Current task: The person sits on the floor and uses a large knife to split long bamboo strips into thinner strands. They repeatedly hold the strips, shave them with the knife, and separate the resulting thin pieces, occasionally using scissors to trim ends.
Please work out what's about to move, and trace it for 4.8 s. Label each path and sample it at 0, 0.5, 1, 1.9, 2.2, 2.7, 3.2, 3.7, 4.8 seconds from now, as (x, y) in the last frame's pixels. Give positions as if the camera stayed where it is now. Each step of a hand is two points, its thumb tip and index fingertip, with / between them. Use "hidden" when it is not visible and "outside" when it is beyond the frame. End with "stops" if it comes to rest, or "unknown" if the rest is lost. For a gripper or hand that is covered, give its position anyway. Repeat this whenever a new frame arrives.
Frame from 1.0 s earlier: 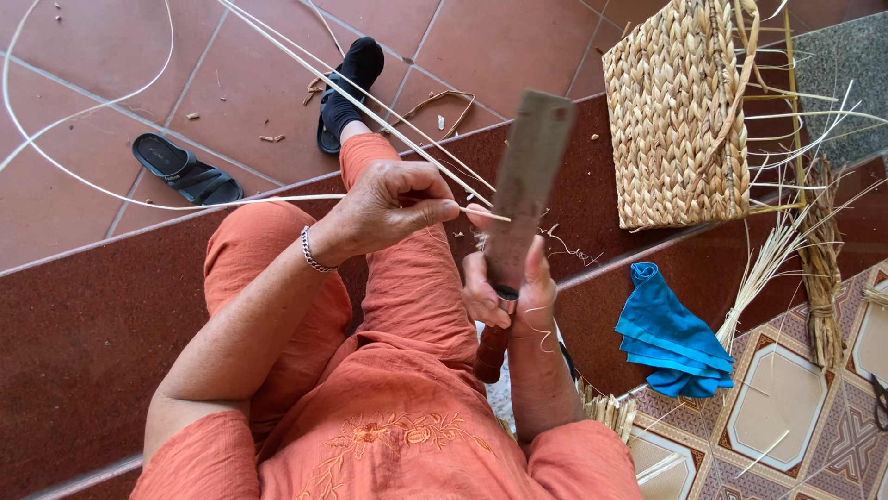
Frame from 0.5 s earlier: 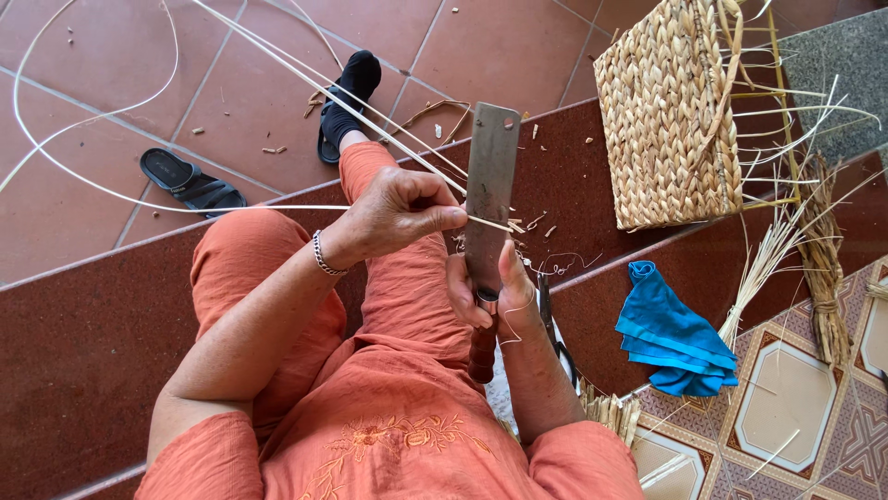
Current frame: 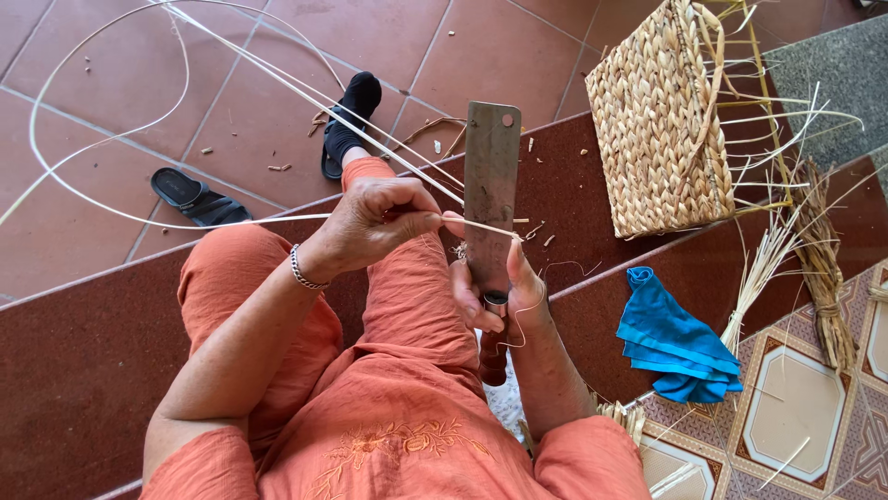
large flat knife with wooden handle: (490, 229) (479, 312) (516, 291) (589, 249) (556, 197) (573, 176) (649, 211) (492, 233) (522, 200)
long pale bamboo strip: (284, 219) (272, 246) (296, 265) (298, 264) (295, 252) (299, 245) (288, 237) (286, 230) (262, 228)
left hand: (437, 225)/(435, 220) (427, 304)/(418, 297) (414, 466)/(411, 449) (441, 390)/(448, 368) (431, 325)/(434, 315) (423, 274)/(427, 267) (406, 235)/(415, 225) (415, 234)/(417, 229) (411, 211)/(418, 208)
right hand: (523, 238)/(449, 216) (543, 347)/(464, 337) (557, 486)/(449, 498) (621, 292)/(523, 267) (595, 209)/(517, 184) (606, 168)/(557, 145) (665, 236)/(574, 182) (525, 232)/(455, 223) (544, 167)/(492, 167)

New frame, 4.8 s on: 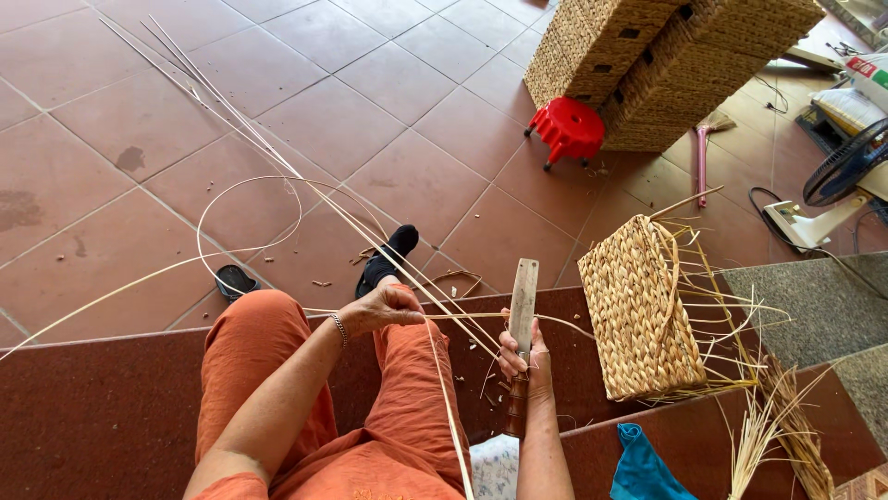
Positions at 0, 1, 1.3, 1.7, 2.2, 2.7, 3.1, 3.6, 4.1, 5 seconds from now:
large flat knife with wooden handle: (522, 333) (554, 350) outside outside (637, 359) (593, 321) (583, 315) (615, 343) (462, 335) (494, 324)
long pale bamboo strip: (319, 311) (386, 303) (375, 340) (354, 354) (377, 294) (353, 297) (344, 299) (335, 295) (343, 297) (328, 289)
left hand: (437, 318)/(442, 319) (518, 348)/(512, 337) outside/(455, 469) (419, 481)/(425, 449) (432, 383)/(433, 377) (430, 351)/(435, 348) (417, 341)/(427, 336) (409, 314)/(414, 308) (420, 326)/(421, 323) (414, 310)/(422, 308)
right hand: (540, 310)/(501, 304) (582, 368)/(517, 341) outside outside (642, 406)/(567, 379) (619, 340)/(564, 316) (606, 320)/(564, 300) (615, 361)/(546, 310) (487, 333)/(441, 321) (515, 301)/(473, 295)

